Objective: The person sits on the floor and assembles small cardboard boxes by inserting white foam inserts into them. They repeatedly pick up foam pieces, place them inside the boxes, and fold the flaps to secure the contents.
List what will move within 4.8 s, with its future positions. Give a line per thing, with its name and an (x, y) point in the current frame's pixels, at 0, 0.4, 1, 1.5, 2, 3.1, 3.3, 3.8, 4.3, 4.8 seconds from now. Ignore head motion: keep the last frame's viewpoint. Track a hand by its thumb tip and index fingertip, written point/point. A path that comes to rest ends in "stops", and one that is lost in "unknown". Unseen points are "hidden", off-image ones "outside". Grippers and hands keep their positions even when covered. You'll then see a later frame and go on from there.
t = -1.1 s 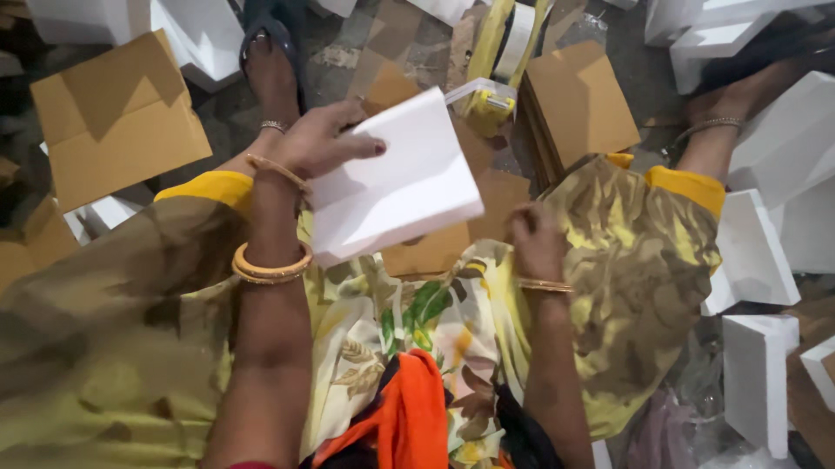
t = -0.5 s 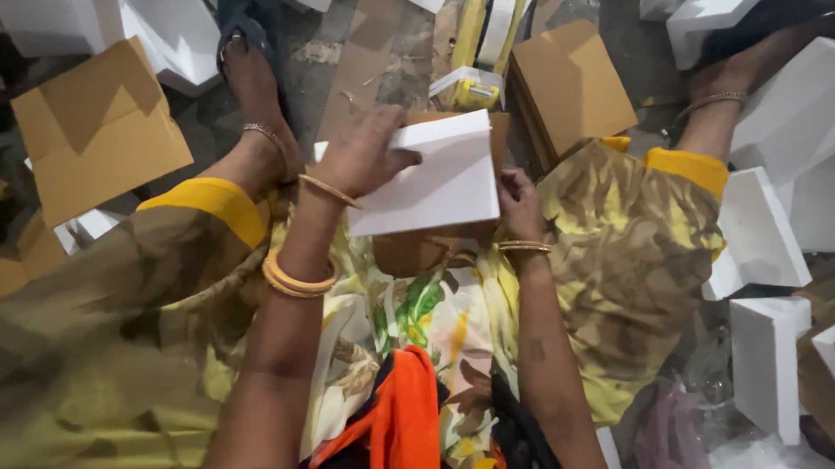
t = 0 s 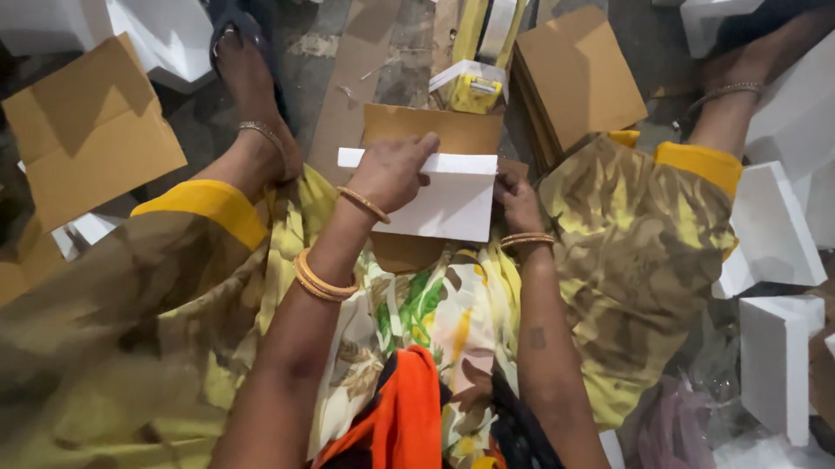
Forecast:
white L-shaped foam insert: (431, 193) (431, 193) (435, 192) (441, 187) (446, 180) (447, 174) (447, 176) (458, 176) (459, 162) (445, 155)
brown creased cardboard sheet: (581, 78) (581, 78) (581, 78) (581, 78) (581, 78) (599, 54) (604, 53) (442, 225) (426, 215) (437, 196)
left hand: (424, 180)/(427, 150) (426, 181)/(436, 149) (425, 176)/(429, 142) (436, 175)/(441, 144) (445, 169)/(441, 140) (445, 163)/(442, 134) (443, 165)/(442, 137) (448, 179)/(448, 145) (454, 181)/(445, 146) (432, 162)/(438, 142)
right hand: (490, 185)/(487, 171) (504, 177)/(488, 171) (473, 185)/(490, 164) (477, 181)/(482, 151) (563, 117)/(580, 96) (606, 107)/(654, 76) (639, 96)/(672, 69) (510, 228)/(501, 219) (474, 193)/(465, 177) (476, 190)/(479, 158)

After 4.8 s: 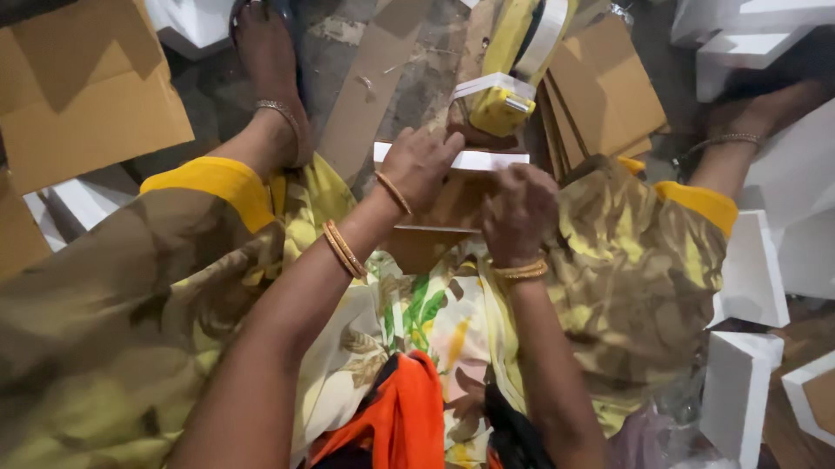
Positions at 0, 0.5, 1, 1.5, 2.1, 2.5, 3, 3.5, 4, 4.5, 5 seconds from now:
left hand: (446, 164)/(455, 146) (448, 185)/(454, 149) (459, 179)/(458, 156) (395, 161)/(395, 132) (394, 172)/(386, 129) (399, 173)/(385, 131) (435, 166)/(432, 130) (450, 154)/(448, 131) (437, 146)/(444, 114) (441, 150)/(449, 127) (441, 153)/(452, 131)
right hand: (488, 199)/(498, 168) (469, 210)/(510, 167) (483, 184)/(505, 165) (486, 184)/(503, 168) (480, 178)/(496, 165) (465, 185)/(490, 167) (472, 177)/(502, 154) (481, 185)/(496, 156) (522, 98)/(521, 100) (492, 184)/(496, 181) (501, 181)/(521, 142)

